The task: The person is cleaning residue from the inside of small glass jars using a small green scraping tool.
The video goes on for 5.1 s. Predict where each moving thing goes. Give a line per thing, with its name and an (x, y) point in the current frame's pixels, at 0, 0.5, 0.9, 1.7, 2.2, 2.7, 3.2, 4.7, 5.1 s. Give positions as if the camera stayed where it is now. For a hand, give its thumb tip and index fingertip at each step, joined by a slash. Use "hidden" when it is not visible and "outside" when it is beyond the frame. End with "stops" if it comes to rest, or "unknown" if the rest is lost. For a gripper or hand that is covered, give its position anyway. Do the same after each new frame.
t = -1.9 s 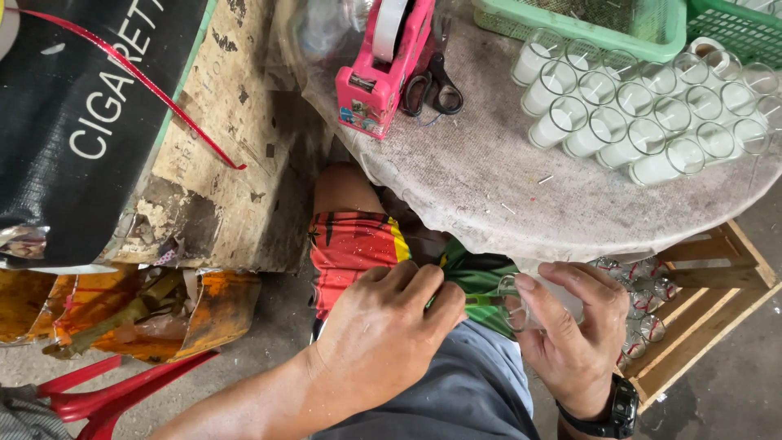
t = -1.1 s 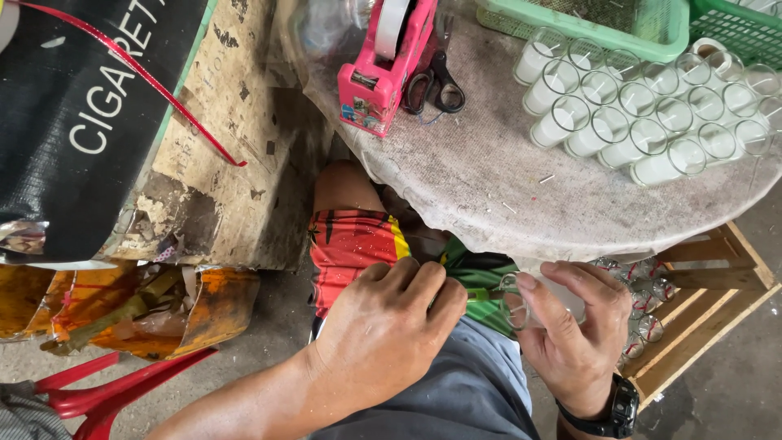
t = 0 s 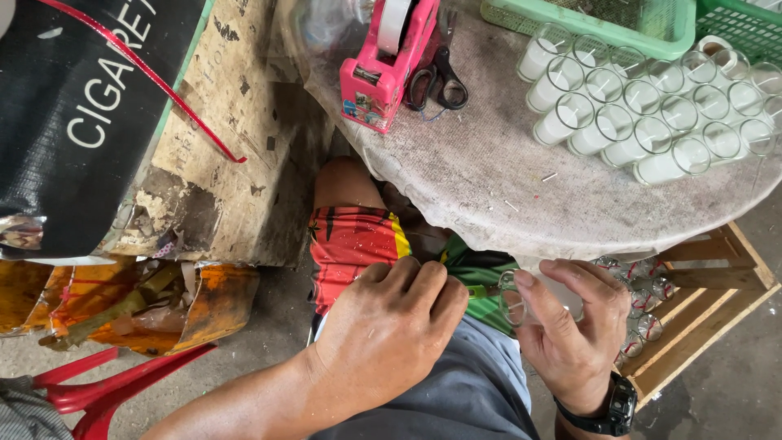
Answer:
green utility knife: (477, 291) (477, 293) (475, 295) (472, 296) (473, 296) (470, 295) (476, 290) (492, 316) (471, 295)
small glass jar with white candle: (538, 297) (537, 297) (535, 297) (531, 298) (526, 300) (519, 296) (516, 296) (550, 297) (521, 298)
left hand: (441, 295)/(439, 300) (439, 296)/(439, 302) (439, 301)/(438, 303) (440, 298)/(435, 303) (444, 299)/(436, 306) (440, 300)/(437, 307) (443, 296)/(442, 301) (448, 327)/(459, 319) (441, 314)/(440, 305)
right hand: (525, 285)/(521, 276) (527, 285)/(522, 275) (515, 286)/(521, 275) (513, 287)/(519, 274) (515, 292)/(517, 279) (500, 293)/(512, 275) (491, 294)/(504, 276) (517, 292)/(545, 285) (502, 295)/(520, 278)

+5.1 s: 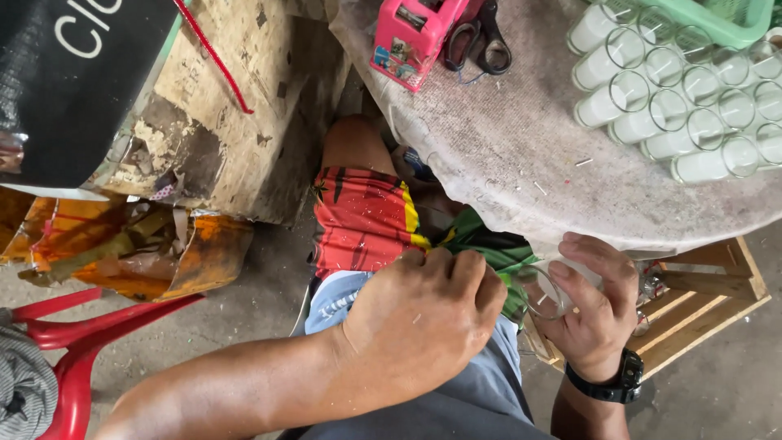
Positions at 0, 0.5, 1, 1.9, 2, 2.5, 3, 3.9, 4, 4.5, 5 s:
green utility knife: (507, 280) (497, 281) (495, 277) (491, 271) (489, 274) (515, 274) (524, 275) (522, 274) (521, 273) (517, 290) (517, 292)
small glass jar with white candle: (553, 287) (533, 283) (528, 284) (529, 281) (530, 280) (563, 268) stops
left hand: (471, 296)/(472, 287) (461, 290)/(457, 297) (463, 287)/(456, 290) (451, 281)/(446, 284) (452, 293)/(448, 289) (493, 280)/(484, 270) (503, 277)/(506, 264) (501, 280)/(499, 262) (501, 277)/(495, 261) (500, 289)/(488, 278) (497, 292)/(481, 284)
right hand: (530, 281)/(556, 267) (514, 290)/(536, 249) (516, 310)/(526, 258) (516, 312)/(522, 253) (517, 311)/(523, 252) (606, 261)/(544, 224) (612, 264)/(537, 234) (605, 257)/(535, 233) (611, 263)/(536, 234) (603, 259)/(533, 232) (609, 268)/(538, 233)

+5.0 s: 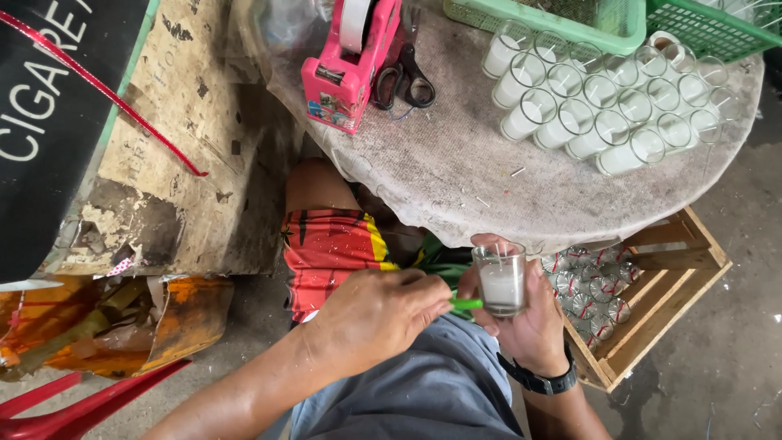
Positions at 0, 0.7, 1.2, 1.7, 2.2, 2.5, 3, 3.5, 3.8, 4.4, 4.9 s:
green utility knife: (466, 304) (469, 302) (469, 302) (458, 271) (364, 192) (362, 253) (383, 288) (412, 314) (410, 312) (404, 283) (418, 308)
small glass jar with white candle: (501, 280) (505, 277) (507, 276) (508, 279) (500, 277) (476, 290) (465, 286) (473, 297) (484, 315) (485, 300) (504, 318)
left hand: (448, 307)/(432, 303) (451, 306)/(443, 296) (452, 305)/(438, 296) (440, 280)/(433, 274) (337, 206)/(343, 195) (345, 263)/(331, 258) (357, 278)/(351, 274) (370, 303)/(368, 313) (376, 303)/(366, 322) (378, 284)/(373, 287) (389, 315)/(379, 311)
right hand: (535, 268)/(475, 246) (545, 259)/(475, 244) (543, 256)/(472, 244) (545, 259)/(472, 247) (503, 301)/(507, 223) (457, 303)/(477, 248) (453, 286)/(478, 252) (468, 312)/(483, 266) (467, 331)/(481, 262) (482, 335)/(491, 276) (514, 354)/(528, 304)

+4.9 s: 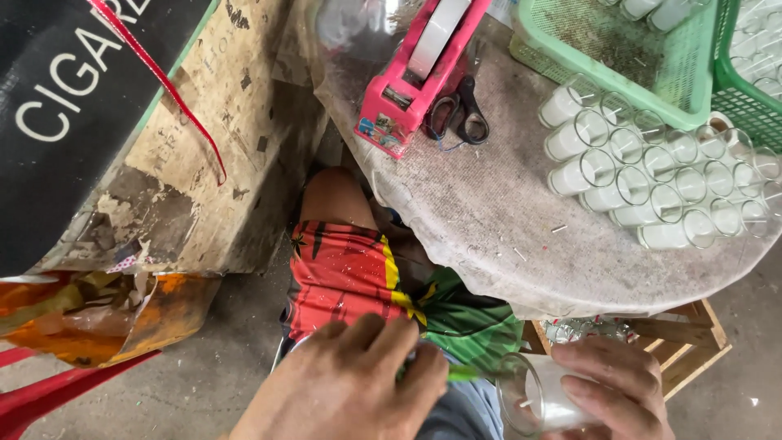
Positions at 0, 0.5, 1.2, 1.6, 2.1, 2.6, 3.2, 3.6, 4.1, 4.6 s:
green utility knife: (459, 372) (470, 366) (463, 396) (467, 394) (465, 356) (463, 374) (465, 366) (460, 366) (463, 354) (448, 325)
small glass jar with white candle: (544, 392) (549, 383) (551, 394) (548, 400) (540, 383) (527, 386) (525, 389) (520, 384) (508, 385) (542, 376)
left hand: (423, 373)/(414, 368) (437, 365)/(426, 358) (403, 370)/(408, 392) (415, 370)/(415, 387) (432, 345)/(421, 353) (444, 364)/(420, 391) (444, 363)/(425, 382) (441, 363)/(421, 386) (438, 351)/(429, 380) (434, 317)/(412, 302)
right hand: (551, 437)/(575, 383) (548, 416)/(583, 376) outside/(588, 388) (533, 421)/(580, 384) (529, 415)/(548, 344) (573, 402)/(527, 354) (581, 386)/(518, 359) (580, 354)/(505, 360) (561, 358)/(497, 361) (530, 363)/(543, 342)

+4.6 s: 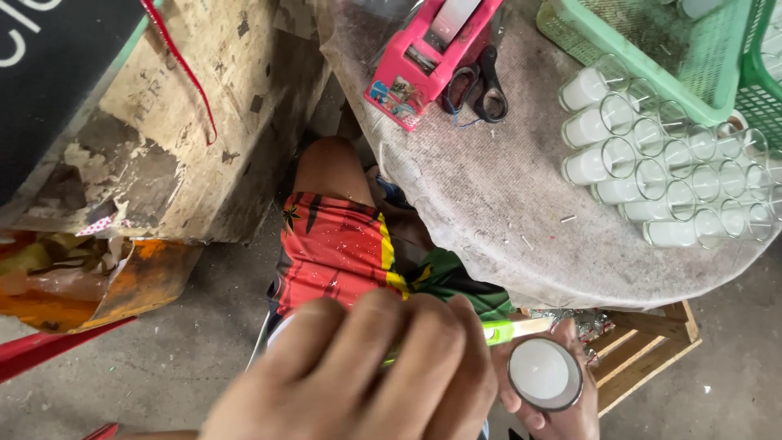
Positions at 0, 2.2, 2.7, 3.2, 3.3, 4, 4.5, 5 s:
green utility knife: (494, 332) hidden hidden (290, 158) (288, 141) outside (545, 430) outside
small glass jar with white candle: hidden outside outside outside outside (599, 409) outside outside
right hand: (533, 359)/(545, 339) outside outside outside outside/(753, 171) (654, 436)/(556, 323) outside/(575, 377) outside/(631, 398)

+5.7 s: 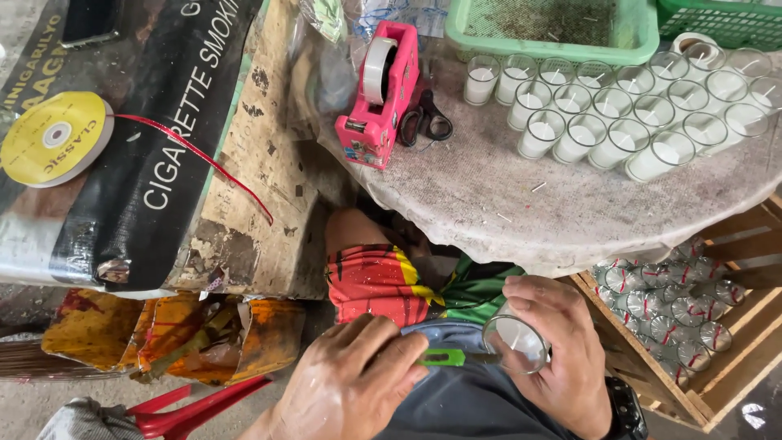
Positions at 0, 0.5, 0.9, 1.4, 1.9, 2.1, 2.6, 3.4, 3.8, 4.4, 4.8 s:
green utility knife: (442, 358) (454, 364) (455, 366) (445, 348) (455, 362) (468, 372) (468, 376) (428, 345) (420, 342) (416, 333) (416, 343)
small glass jar with white candle: (517, 343) (511, 332) (506, 333) (513, 330) (523, 332) (525, 333) (527, 336) (499, 333) (492, 332) (481, 330) (479, 330)
left hand: (424, 360)/(417, 339) (435, 371)/(434, 344) (436, 373)/(434, 350) (431, 365)/(427, 344) (441, 381)/(439, 354) (452, 392)/(450, 368) (454, 389)/(449, 366) (415, 356)/(399, 341) (409, 355)/(389, 343) (393, 348)/(392, 326) (396, 351)/(388, 337)
right hand: (496, 335)/(516, 300) (486, 356)/(508, 301) (486, 363)/(505, 302) (483, 345)/(514, 300) (479, 345)/(521, 298) (481, 347)/(533, 300) (484, 344)/(535, 300) (483, 326)/(480, 304) (480, 331)/(486, 304) (471, 329)/(472, 302) (472, 327)/(472, 302)

